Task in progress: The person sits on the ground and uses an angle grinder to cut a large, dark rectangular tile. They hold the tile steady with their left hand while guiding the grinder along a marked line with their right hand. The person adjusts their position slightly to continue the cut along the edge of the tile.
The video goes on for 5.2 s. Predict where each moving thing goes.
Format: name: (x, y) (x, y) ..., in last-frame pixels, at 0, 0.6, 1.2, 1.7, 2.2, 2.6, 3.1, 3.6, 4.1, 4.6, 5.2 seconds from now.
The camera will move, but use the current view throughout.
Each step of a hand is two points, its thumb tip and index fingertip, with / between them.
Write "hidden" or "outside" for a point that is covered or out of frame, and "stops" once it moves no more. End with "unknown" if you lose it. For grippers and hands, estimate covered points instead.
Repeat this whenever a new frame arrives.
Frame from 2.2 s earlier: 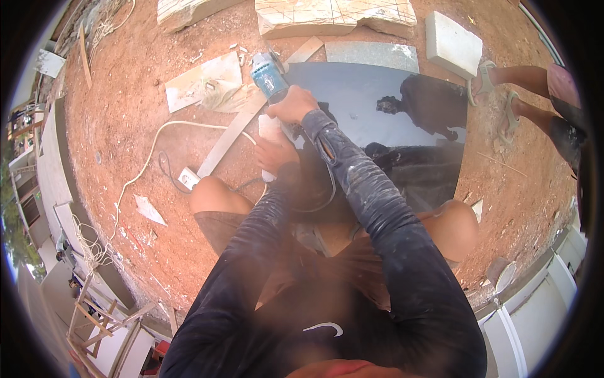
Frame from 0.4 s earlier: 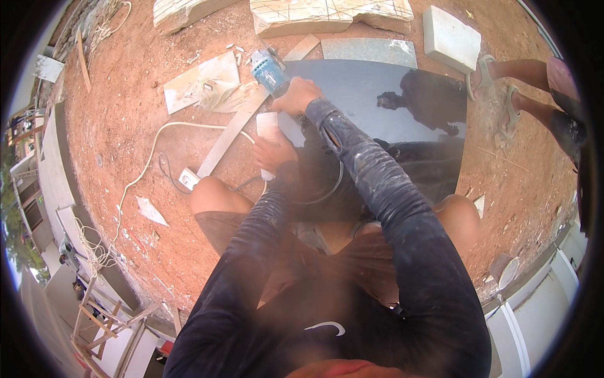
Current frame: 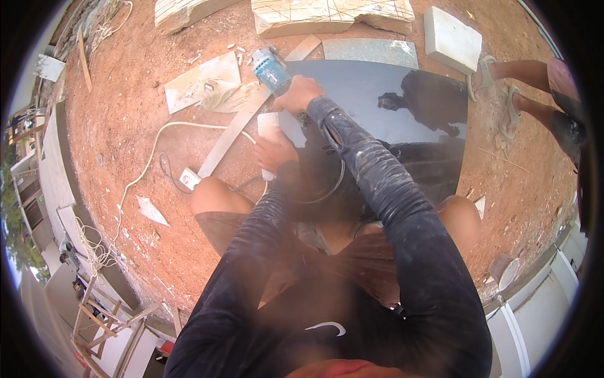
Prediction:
teal angle grinder: (272, 74) (272, 75) (272, 74) (268, 78) (271, 78) (271, 77) (268, 79) (271, 77) (272, 76) (272, 76) (259, 83)

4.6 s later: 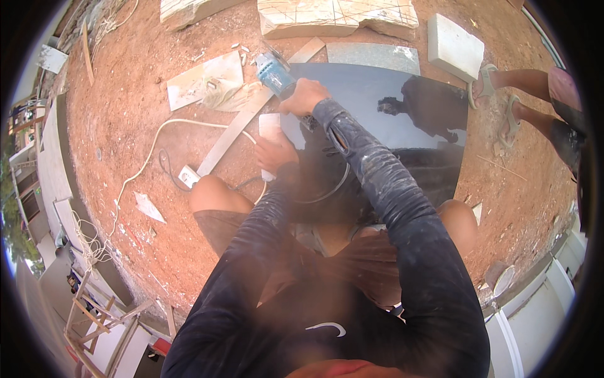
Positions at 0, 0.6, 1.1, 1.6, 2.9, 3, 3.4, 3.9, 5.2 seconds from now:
teal angle grinder: (277, 77) (264, 82) (266, 84) (269, 83) (271, 83) stops

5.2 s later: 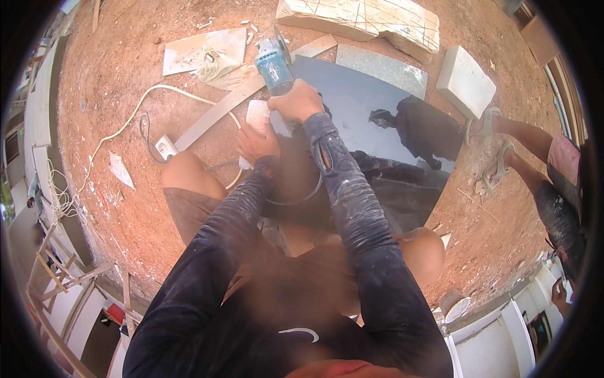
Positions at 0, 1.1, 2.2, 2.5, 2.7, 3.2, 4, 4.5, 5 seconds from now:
teal angle grinder: (275, 71) (276, 71) (263, 64) (264, 67) (266, 68) (265, 68) (268, 68) (265, 69) (272, 69)
left hand: (266, 119)/(241, 119) (267, 119)/(241, 119) (260, 131)/(239, 118) (262, 132)/(240, 118) (263, 123)/(241, 119) stops
right hand: (272, 105)/(292, 94) (273, 105)/(293, 94) (258, 102)/(281, 90) (259, 103)/(282, 92) (260, 104)/(283, 93) (259, 104)/(280, 94) (261, 104)/(283, 94) (258, 104)/(280, 94) (266, 104)/(287, 94)

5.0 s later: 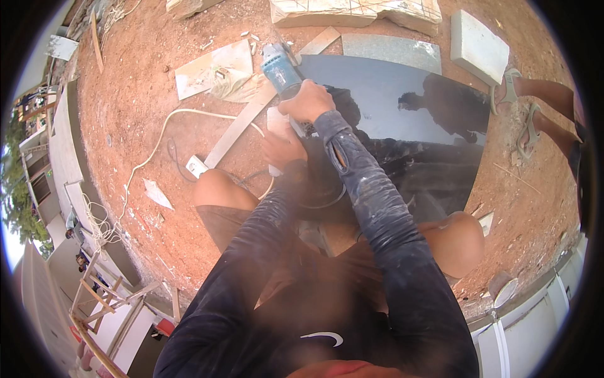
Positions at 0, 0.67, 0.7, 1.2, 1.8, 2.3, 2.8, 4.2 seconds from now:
teal angle grinder: (281, 74) (284, 71) (284, 71) (264, 90) (154, 280) (114, 338) hidden hidden
right hand: (282, 109)/(303, 95) (286, 107)/(307, 91) (286, 106)/(307, 91) (281, 135)/(299, 106) (201, 352)/(214, 311) outside/(167, 374) unknown

